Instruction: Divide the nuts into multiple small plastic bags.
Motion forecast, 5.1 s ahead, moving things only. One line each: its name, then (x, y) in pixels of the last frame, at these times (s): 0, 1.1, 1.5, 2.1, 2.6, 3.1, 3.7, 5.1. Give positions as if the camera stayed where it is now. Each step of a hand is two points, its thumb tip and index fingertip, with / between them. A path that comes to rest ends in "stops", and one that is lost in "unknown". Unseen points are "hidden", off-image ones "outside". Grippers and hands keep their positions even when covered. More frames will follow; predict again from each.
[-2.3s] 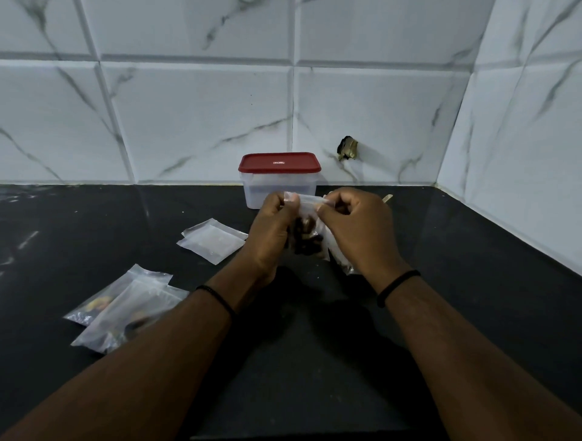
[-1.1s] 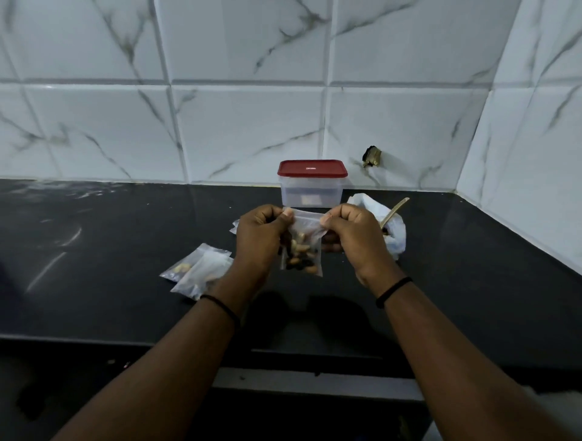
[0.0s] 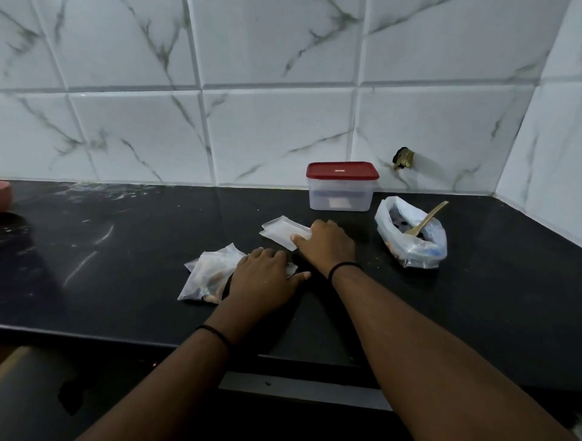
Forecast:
small clear zip bag of nuts: (289, 269) (258, 278) stops
small clear zip bag: (286, 235) (346, 214) (366, 211) (360, 222) (361, 217) (354, 228) (351, 231) (388, 241)
left hand: (308, 270)/(285, 262) (334, 206)/(336, 212) (365, 225)/(361, 207) (355, 221)/(354, 219) (355, 222)/(344, 219) (360, 245)/(353, 215) (368, 242)/(354, 221) (406, 255)/(392, 228)
right hand: (296, 235)/(313, 231) (373, 197)/(382, 202) (367, 209)/(364, 216) (360, 220)/(354, 225) (372, 214)/(379, 227) (367, 224)/(374, 235) (355, 214)/(350, 224) (420, 206)/(433, 229)

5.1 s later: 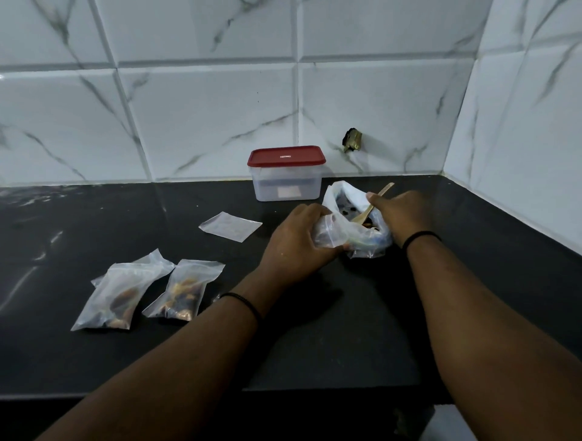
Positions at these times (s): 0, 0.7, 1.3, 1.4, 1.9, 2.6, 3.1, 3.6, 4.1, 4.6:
small clear zip bag: (328, 232) (346, 234) (324, 216) (320, 215) (316, 214) (331, 225) (331, 227) (330, 226) (323, 221) (315, 214)
small wooden spoon: (372, 205) (365, 198) (376, 200) (380, 196) (328, 174) (359, 198) (357, 198) (365, 203) (366, 179) (333, 173)
left hand: (348, 246)/(333, 217) (362, 247)/(352, 220) (341, 227)/(325, 206) (337, 225)/(321, 206) (336, 221)/(320, 208) (349, 240)/(333, 214) (348, 242)/(333, 215) (348, 242)/(333, 214) (343, 233)/(327, 212) (335, 225)/(322, 206)
right hand: (365, 190)/(381, 213) (361, 189)/(367, 192) (381, 190)/(385, 194) (387, 186)/(390, 190) (325, 176)/(327, 178) (358, 196)/(367, 193) (355, 199)/(365, 196) (362, 200)/(369, 206) (376, 169)/(379, 173) (330, 171)/(337, 168)

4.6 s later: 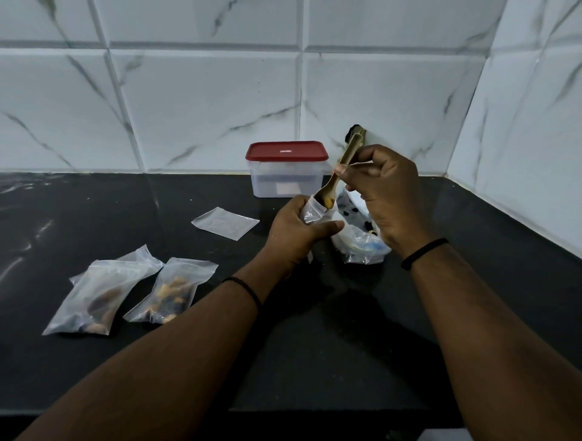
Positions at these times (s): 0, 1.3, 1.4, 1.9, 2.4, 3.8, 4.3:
small clear zip bag: (316, 213) (329, 222) (326, 220) (319, 215) (323, 220) (318, 216) (325, 225)
small wooden spoon: (340, 169) (378, 203) (383, 198) (343, 179) (375, 182) (370, 174) (368, 205)
left hand: (338, 225)/(324, 205) (350, 241)/(332, 212) (348, 239)/(330, 211) (339, 232)/(324, 210) (343, 238)/(329, 213) (339, 235)/(324, 209) (349, 243)/(334, 216)
right hand: (336, 167)/(344, 164) (386, 192)/(388, 196) (393, 189)/(395, 194) (347, 166)/(353, 171) (379, 174)/(386, 176) (375, 163)/(382, 165) (365, 205)/(373, 206)

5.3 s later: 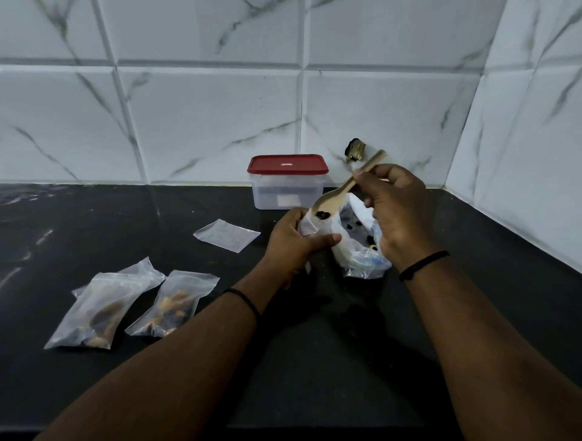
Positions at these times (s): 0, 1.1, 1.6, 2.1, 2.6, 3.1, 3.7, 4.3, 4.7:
small clear zip bag: (313, 225) (310, 224) (313, 225) (315, 224) (318, 227) (303, 217) (293, 215) (315, 217) (319, 228)
small wooden spoon: (347, 185) (364, 221) (357, 218) (378, 202) (343, 182) (371, 225) (380, 232) stops
left hand: (336, 238)/(320, 218) (324, 214)/(320, 211) (330, 218)/(320, 210) (334, 220)/(320, 209) (336, 226)/(325, 214) (327, 218)/(307, 205) (270, 184)/(315, 230) (302, 207)/(303, 213) (304, 211)/(305, 215)
right hand: (357, 172)/(361, 177) (365, 215)/(369, 220) (350, 220)/(360, 225) (389, 191)/(392, 195) (348, 170)/(354, 171) (363, 215)/(374, 223) (292, 228)/(302, 211) (334, 200)/(333, 206) (320, 208)/(325, 208)

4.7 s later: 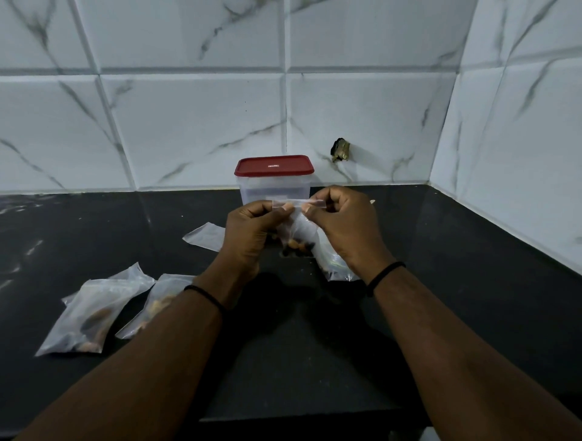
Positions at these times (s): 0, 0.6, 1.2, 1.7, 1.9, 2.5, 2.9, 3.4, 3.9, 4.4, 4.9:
small clear zip bag: (297, 225) (256, 256) (177, 319) (170, 292) stops
small clear zip bag: (208, 237) (208, 237) (208, 237) (207, 238) (220, 234) (268, 213) (280, 227) (267, 232) (272, 232) (277, 227) (278, 219)
left hand: (288, 210)/(290, 214) (248, 227)/(254, 234) (178, 267)/(169, 269) (169, 243)/(160, 247) (189, 225)/(181, 238) (258, 199)/(256, 210) (266, 209)/(261, 210) (256, 214)/(259, 223) (263, 221)/(265, 230) (260, 225)/(255, 233) (293, 253)/(273, 187)
right hand: (303, 206)/(309, 207) (280, 219)/(281, 226) (216, 262)/(230, 277) (221, 249)/(227, 241) (243, 236)/(241, 242) (291, 209)/(287, 226) (300, 202)/(298, 206) (272, 229)/(268, 217) (275, 225)/(276, 230) (298, 216)/(300, 223) (292, 214)/(294, 222)

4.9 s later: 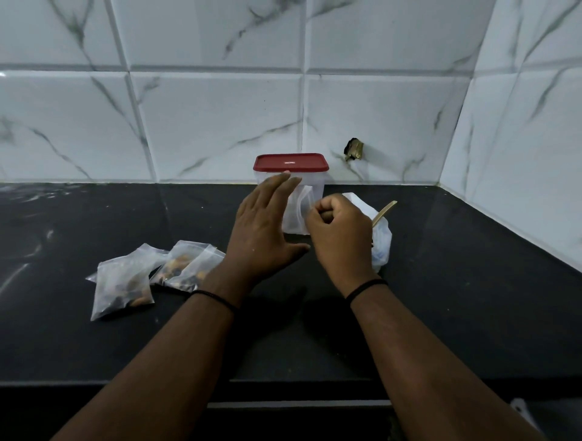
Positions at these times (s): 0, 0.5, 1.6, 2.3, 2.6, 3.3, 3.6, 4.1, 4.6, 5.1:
small clear zip bag: (299, 210) (288, 217) (293, 227) (340, 246) (343, 249) (336, 246) (325, 231) (314, 223) (317, 227) (325, 242)
small wooden spoon: (382, 214) (382, 214) (382, 214) (373, 221) (367, 208) (369, 221) (375, 214) (345, 195) (369, 197) (362, 222)
left hand: (311, 243)/(295, 181) (303, 226)/(293, 209) (313, 238)/(298, 219) (359, 264)/(349, 228) (361, 264)/(353, 234) (353, 263)/(346, 232) (345, 247)/(331, 219) (335, 235)/(321, 217) (341, 239)/(325, 216) (346, 260)/(337, 230)
right hand: (312, 206)/(314, 214) (278, 216)/(278, 220) (300, 197)/(285, 231) (370, 209)/(382, 221) (364, 196)/(374, 203) (370, 208)/(372, 220) (380, 197)/(379, 213) (353, 179)/(354, 188) (383, 183)/(379, 194) (357, 212)/(364, 222)

